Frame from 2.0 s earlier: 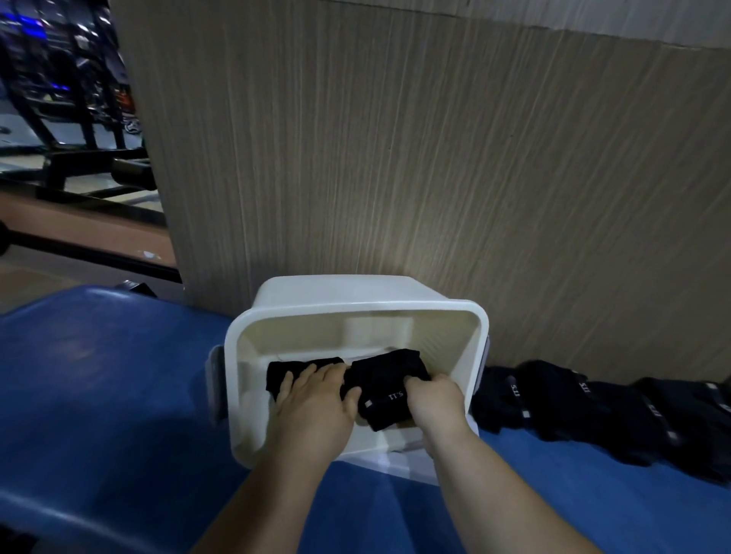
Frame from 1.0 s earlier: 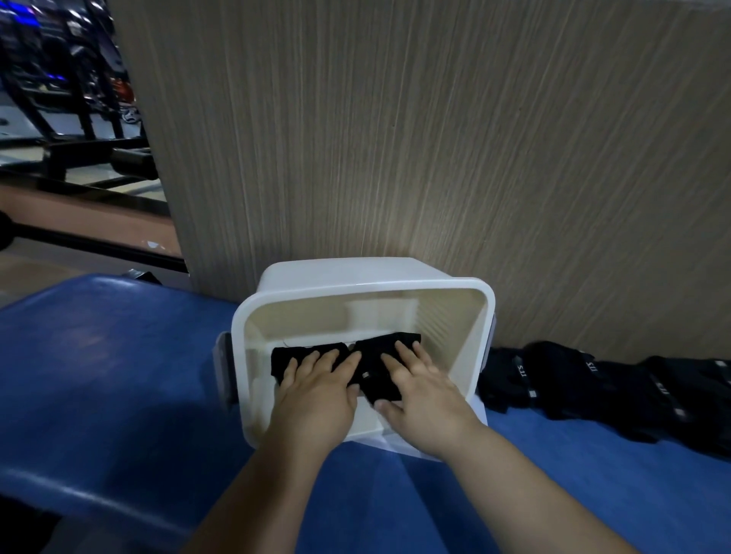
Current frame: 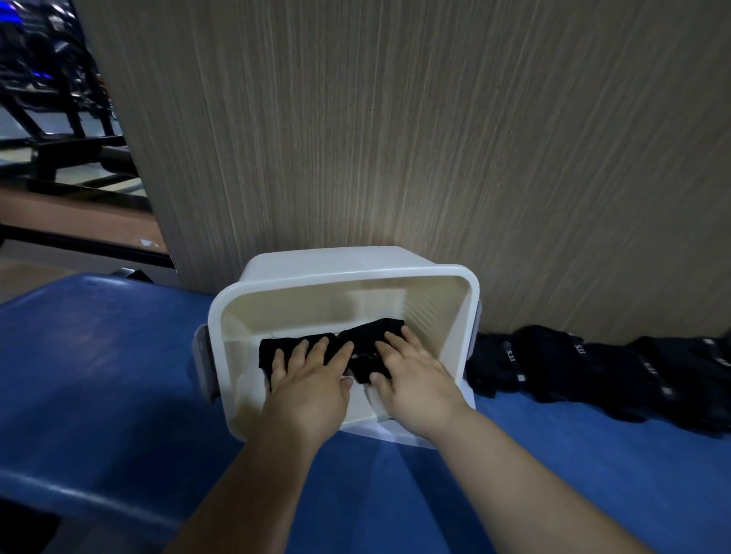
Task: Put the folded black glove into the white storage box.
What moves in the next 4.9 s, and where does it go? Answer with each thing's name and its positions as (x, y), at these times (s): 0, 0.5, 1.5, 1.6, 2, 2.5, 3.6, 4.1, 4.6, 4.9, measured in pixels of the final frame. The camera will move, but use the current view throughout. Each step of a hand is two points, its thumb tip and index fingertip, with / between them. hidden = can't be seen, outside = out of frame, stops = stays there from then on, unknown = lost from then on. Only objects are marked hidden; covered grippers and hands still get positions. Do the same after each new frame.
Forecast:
folded black glove: (497, 363) (497, 363) (502, 357) (502, 356) (515, 370) (529, 419) (332, 350) (313, 340) (307, 349) (311, 350)
left hand: (347, 365)/(348, 330) (429, 389)/(430, 392) (492, 371)/(473, 376) (488, 368)/(464, 374) (511, 378)/(500, 386) (492, 408)/(506, 410) (324, 341)/(286, 316) (287, 331)/(292, 311) (294, 343)/(284, 304) (295, 349)/(292, 313)
right hand: (372, 364)/(375, 331) (502, 405)/(489, 387) (535, 393)/(526, 372) (536, 391)/(527, 372) (552, 386)/(536, 387) (530, 385)/(527, 389) (344, 327)/(358, 336) (330, 313)/(350, 328) (316, 325)/(335, 341) (321, 326)/(333, 310)

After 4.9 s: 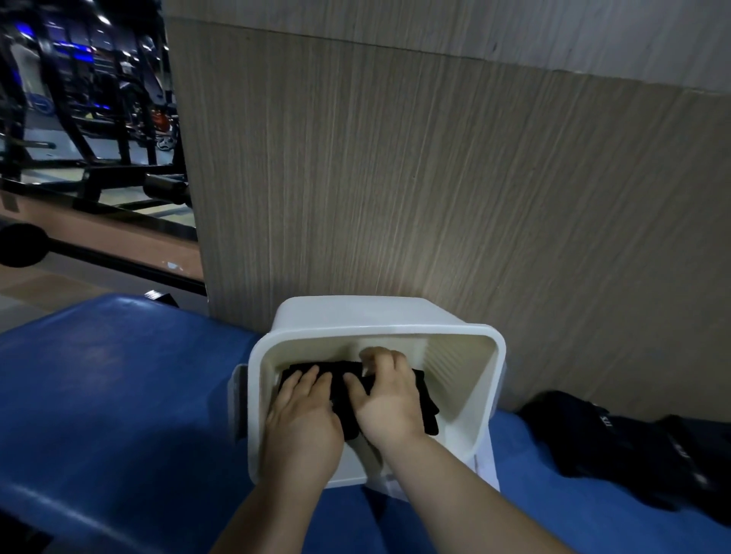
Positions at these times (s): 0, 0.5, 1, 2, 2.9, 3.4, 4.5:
folded black glove: (338, 394) (316, 397) stops
folded black glove: (574, 430) (574, 430) (574, 430) (574, 430) (574, 430) (575, 428) (562, 469)
left hand: (323, 392)/(322, 355) (324, 396)/(316, 355) (327, 398)/(317, 362) (337, 396)/(324, 360) (541, 477)/(532, 476) (579, 430)/(573, 453) (538, 456)/(540, 450)
right hand: (348, 370)/(360, 355) (342, 393)/(341, 363) (342, 395)/(338, 368) (362, 396)/(357, 364) (596, 482)/(592, 472) (604, 479)/(601, 455) (610, 458)/(603, 439)

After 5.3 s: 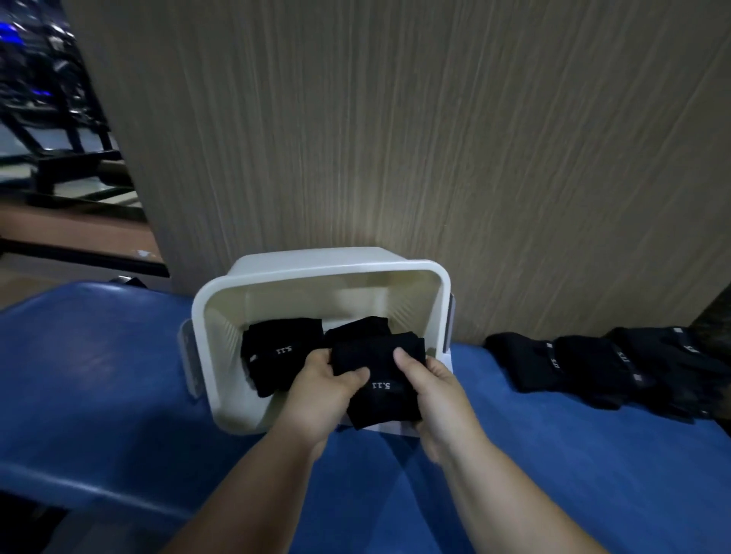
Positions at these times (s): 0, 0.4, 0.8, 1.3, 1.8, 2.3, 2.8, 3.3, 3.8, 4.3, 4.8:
folded black glove: (380, 378) (363, 344) (355, 332) (351, 334) (348, 334) (369, 332) stops
left hand: (369, 365)/(358, 352) (346, 327)/(331, 342) (338, 328)/(316, 332) (345, 330)/(338, 311) (345, 331)/(336, 310) (341, 330)/(337, 308) (350, 339)/(345, 314) (430, 380)/(430, 380) (518, 383)/(507, 374) (527, 357)/(493, 352) (520, 375)/(516, 371)
right hand: (391, 351)/(387, 355) (381, 318)/(374, 326) (379, 302)/(381, 306) (375, 314)/(380, 316) (361, 325)/(359, 299) (366, 331)/(367, 308) (381, 323)/(378, 295) (493, 389)/(485, 377) (549, 404)/(549, 368) (553, 405)/(546, 365) (553, 389)/(542, 374)

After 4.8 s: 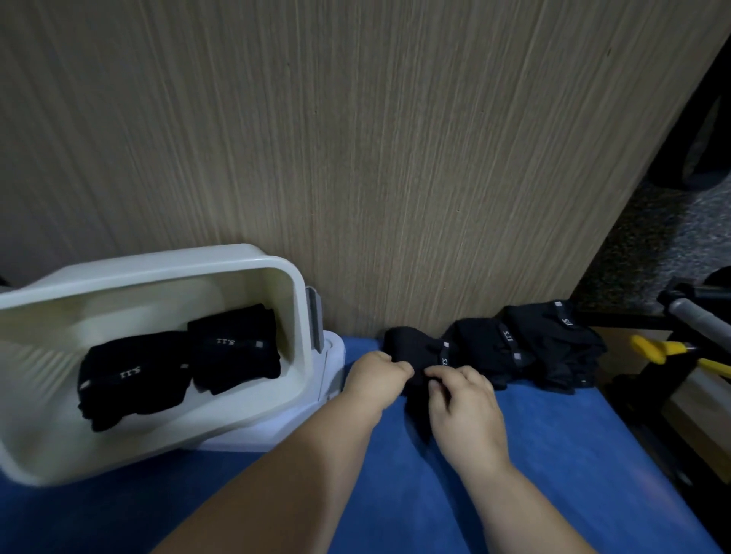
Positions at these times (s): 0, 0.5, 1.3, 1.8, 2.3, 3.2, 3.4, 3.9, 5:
folded black glove: (416, 359) (385, 424) (213, 416) (164, 348) (158, 345) (159, 355) (158, 356) (143, 354) (143, 354)
left hand: (407, 367)/(403, 364) (352, 391)/(359, 398) (174, 367)/(174, 365) (114, 346)/(108, 312) (115, 345)/(98, 324) (119, 358)/(129, 309) (120, 351)/(130, 314) (128, 350)/(125, 317) (311, 383)/(321, 371)
right hand: (435, 379)/(426, 364) (386, 386)/(398, 351) (210, 392)/(215, 376) (164, 318)/(178, 319) (149, 306)/(186, 294) (156, 332)/(172, 307) (156, 335)/(156, 301) (156, 341)/(156, 313) (370, 386)/(360, 366)

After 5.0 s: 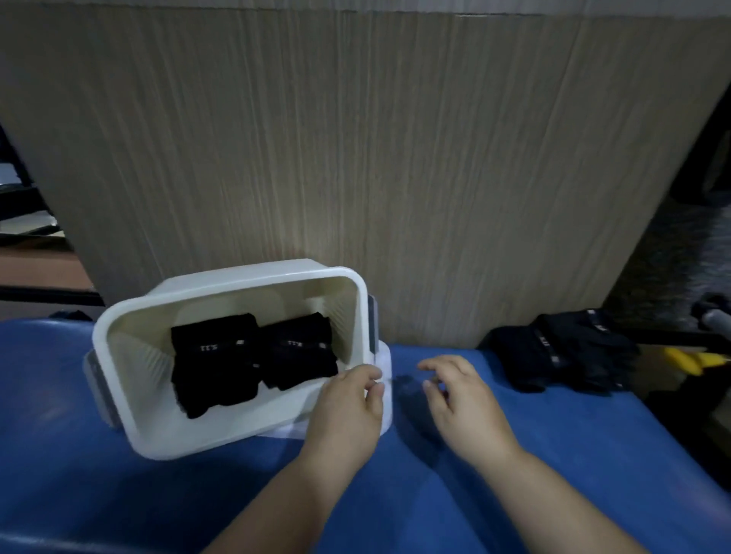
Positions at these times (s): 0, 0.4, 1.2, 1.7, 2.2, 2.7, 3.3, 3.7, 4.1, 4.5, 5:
folded black glove: (585, 342) (585, 342) (568, 341) (570, 343) (600, 322) (565, 347) (454, 424) (375, 400) (308, 358) (303, 333) (295, 338)
left hand: (375, 378)/(381, 369) (463, 380)/(462, 380) (564, 338)/(543, 338) (585, 329)/(551, 347) (619, 309)/(607, 319) (562, 329)/(555, 332) (439, 398)/(442, 385) (348, 382)/(334, 367) (271, 340)/(251, 327) (249, 323)/(233, 301) (251, 336)/(248, 308)
right hand: (426, 382)/(416, 365) (516, 377)/(511, 357) (605, 350)/(620, 329) (608, 352)/(619, 334) (661, 334)/(656, 322) (605, 305)/(591, 305) (462, 398)/(448, 381) (384, 375)/(381, 368) (310, 348)/(309, 336) (301, 308)/(309, 302) (293, 309)/(310, 302)

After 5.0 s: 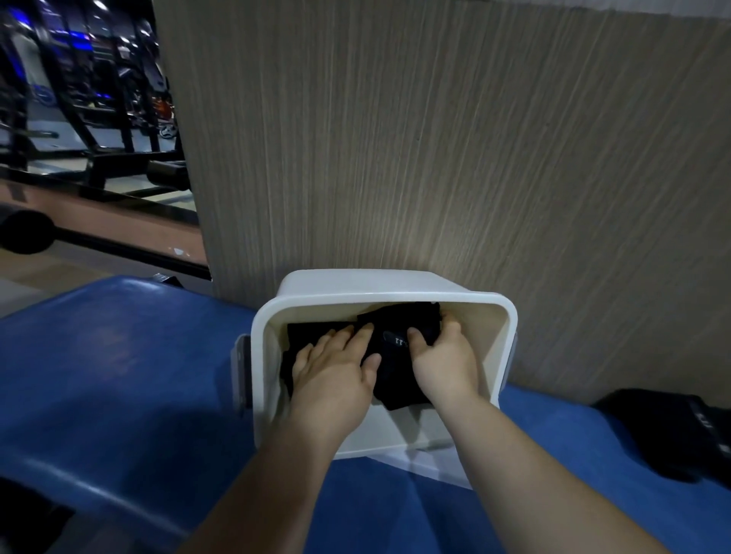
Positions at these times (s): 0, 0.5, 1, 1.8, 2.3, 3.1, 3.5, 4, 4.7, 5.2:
folded black glove: (664, 431) (664, 431) (664, 431) (664, 431) (664, 431) (664, 431) (664, 431) (676, 428) (689, 422) (593, 468)
left hand: (372, 346)/(367, 314) (370, 345)/(369, 313) (370, 346)/(369, 323) (363, 345)/(359, 321) (365, 347)/(359, 316) (479, 405)/(476, 401) (607, 444)/(599, 447) (672, 426)/(661, 449) (686, 431)/(656, 419) (588, 465)/(577, 441)
right hand: (416, 324)/(430, 319) (417, 330)/(424, 337) (401, 340)/(386, 318) (395, 356)/(382, 327) (406, 350)/(399, 318) (565, 452)/(559, 430) (699, 468)/(693, 440) (722, 469)/(703, 435) outside (628, 459)/(593, 415)

